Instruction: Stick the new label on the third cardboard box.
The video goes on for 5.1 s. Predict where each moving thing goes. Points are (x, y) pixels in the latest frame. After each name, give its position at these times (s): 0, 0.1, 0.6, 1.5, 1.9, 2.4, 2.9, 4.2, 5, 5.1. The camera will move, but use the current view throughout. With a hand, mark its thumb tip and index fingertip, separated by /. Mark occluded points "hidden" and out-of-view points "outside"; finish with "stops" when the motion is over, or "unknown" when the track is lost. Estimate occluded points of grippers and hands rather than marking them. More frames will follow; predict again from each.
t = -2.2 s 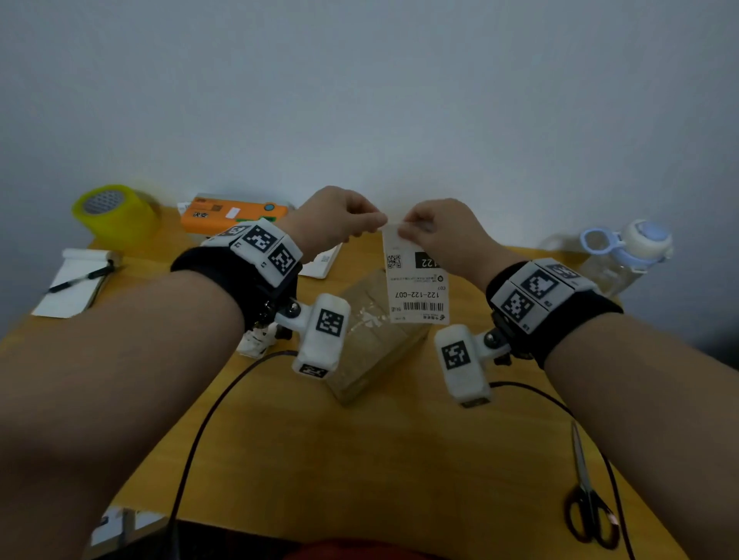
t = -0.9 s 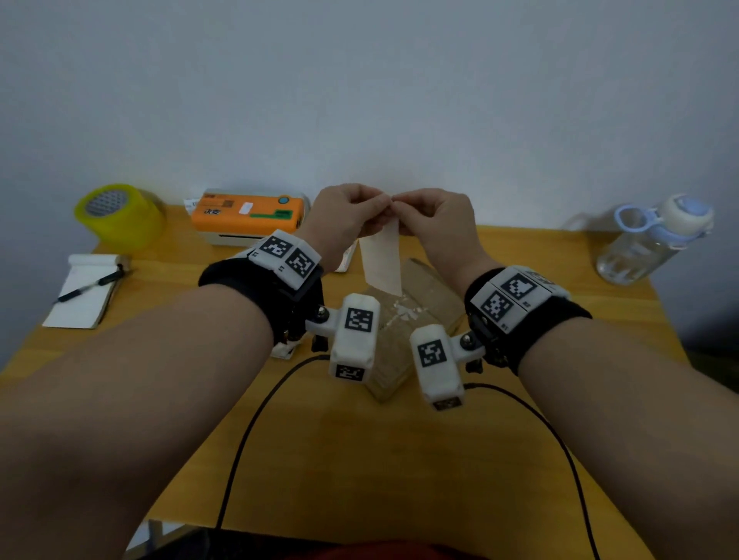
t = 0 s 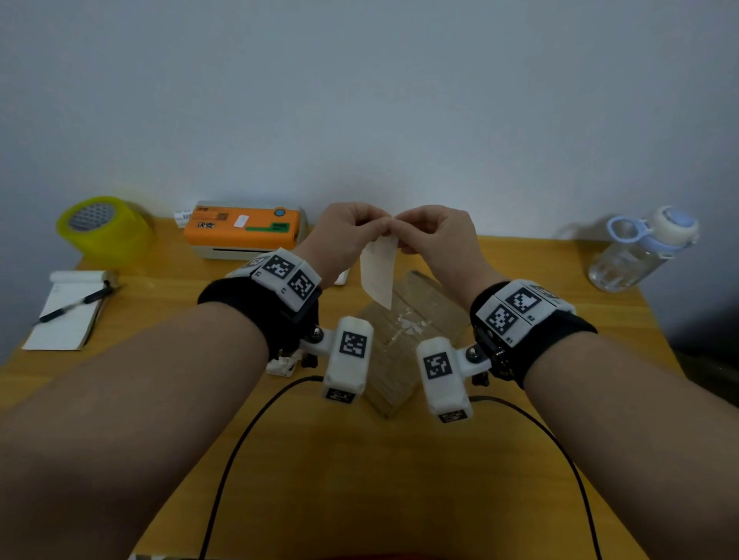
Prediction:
white printed shipping label: (379, 267) (382, 268) (403, 261) (402, 250) (405, 256) (398, 267) (389, 254) (390, 242) (398, 245) (398, 246)
white label backing paper: hidden hidden hidden hidden hidden hidden (376, 270) (368, 255) (354, 252) (354, 252)
left hand: (389, 218)/(392, 226) (388, 218)/(393, 227) (400, 224)/(396, 231) (390, 213)/(384, 230) (390, 218)/(386, 230) (398, 222)/(394, 237) (385, 223)/(384, 237) (367, 234)/(361, 245) (338, 250)/(335, 263) (334, 248)/(334, 259)
right hand: (391, 221)/(392, 223) (394, 222)/(395, 224) (403, 222)/(400, 228) (415, 217)/(409, 223) (419, 223)/(410, 225) (400, 223)/(400, 232) (400, 220)/(395, 229) (410, 210)/(408, 232) (434, 216)/(432, 238) (434, 217)/(432, 239)

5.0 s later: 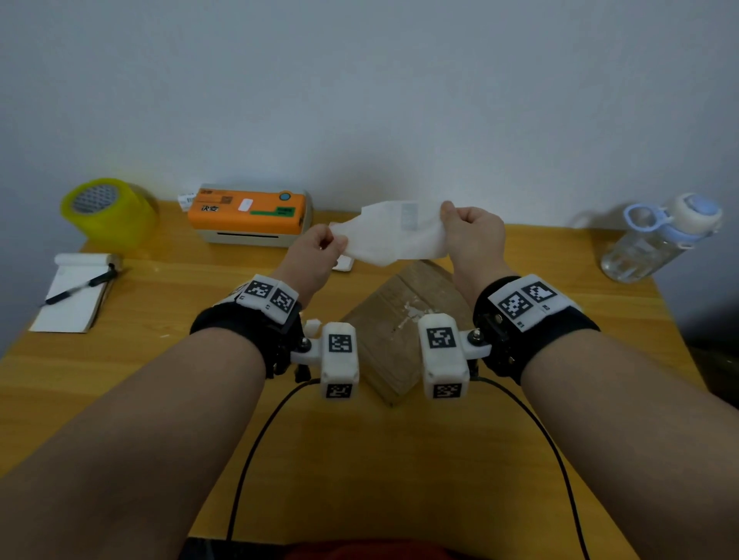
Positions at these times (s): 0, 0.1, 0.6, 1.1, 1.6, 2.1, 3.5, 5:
white printed shipping label: (406, 231) (407, 232) (402, 227) (399, 224) (398, 226) (406, 235) (398, 230) (428, 250)
white label backing paper: (361, 237) (361, 238) (352, 226) (352, 222) (349, 230) (332, 247) (283, 260) hidden
left hand: (344, 235)/(342, 248) (340, 233)/(341, 244) (353, 227)/(346, 228) (354, 222)/(353, 223) (345, 226)/(341, 232) (319, 243)/(311, 248) (275, 267)/(275, 266) (405, 247)/(398, 246)
right hand: (445, 200)/(443, 224) (445, 202)/(442, 224) (440, 212)/(430, 227) (428, 229)/(428, 234) (435, 222)/(439, 227) (441, 226)/(444, 231) (419, 218)/(416, 227) (447, 252)/(477, 212)

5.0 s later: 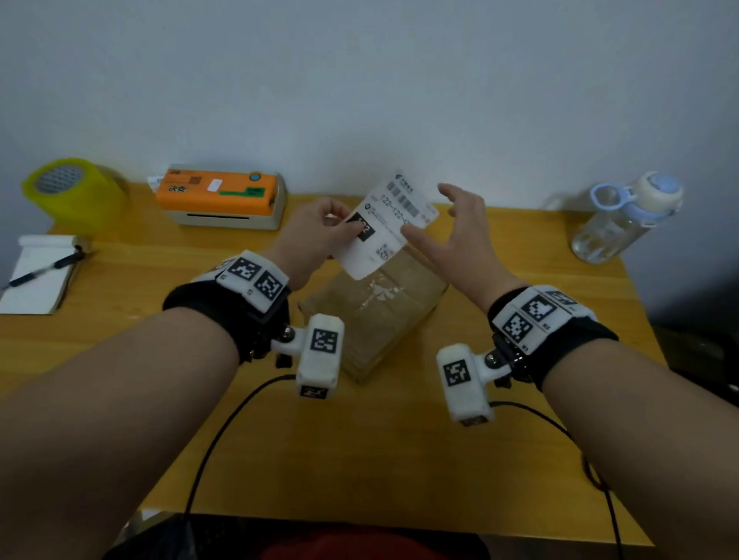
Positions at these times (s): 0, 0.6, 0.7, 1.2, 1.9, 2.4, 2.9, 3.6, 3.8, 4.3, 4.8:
white printed shipping label: (385, 224) (381, 269) (378, 277) (376, 286) (374, 290) (371, 291) (381, 273) (380, 280) stops
brown taped cardboard box: (374, 309) (374, 309) (374, 309) (374, 309) (374, 309) (378, 301) (388, 283) stops
left hand: (361, 221)/(353, 219) (354, 277)/(349, 278) (353, 283)/(348, 285) (351, 289)/(339, 299) (350, 291)/(346, 302) (350, 292)/(347, 302) (360, 264)/(356, 268) (353, 273)/(341, 282) (343, 260)/(332, 268) (389, 288)/(380, 260) (358, 272)/(311, 254)
right hand: (403, 225)/(435, 187) (410, 251)/(417, 258) (408, 255)/(413, 261) (399, 264)/(410, 242) (397, 262)/(407, 243) (380, 311)/(377, 268) (387, 294)/(401, 254) (392, 295)/(400, 256) (359, 311)/(375, 265) (396, 285)/(391, 257) (391, 274)/(415, 236)

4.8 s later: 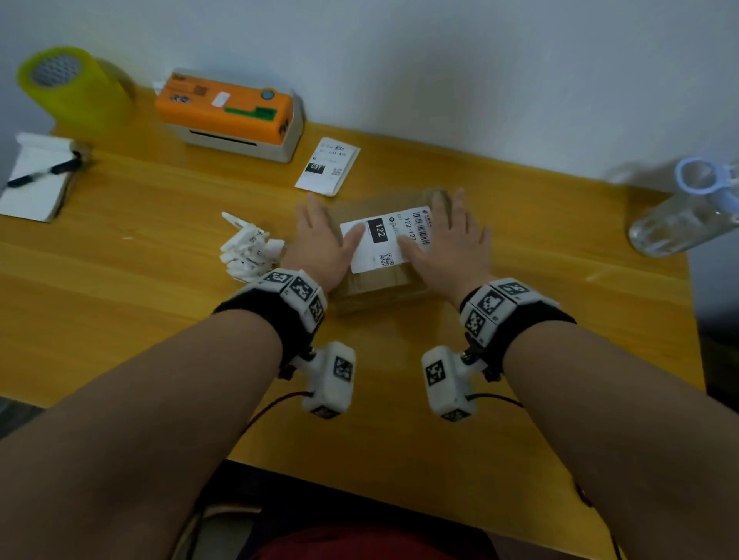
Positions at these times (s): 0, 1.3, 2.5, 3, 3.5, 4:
white printed shipping label: (387, 238) (393, 235) (401, 225) (409, 232) (385, 277) (78, 349)
brown taped cardboard box: (388, 249) (388, 249) (407, 238) (405, 247) (373, 308) (48, 407)
left hand: (363, 227)/(315, 197) (385, 245)/(386, 212) (368, 213)/(344, 193) (397, 226)/(368, 212) (360, 272)/(351, 249) (24, 361)/(7, 333)
right hand: (402, 235)/(439, 192) (389, 266)/(395, 221) (450, 252)/(489, 243) (407, 238)/(439, 230) (387, 287)/(405, 278) (89, 361)/(124, 322)

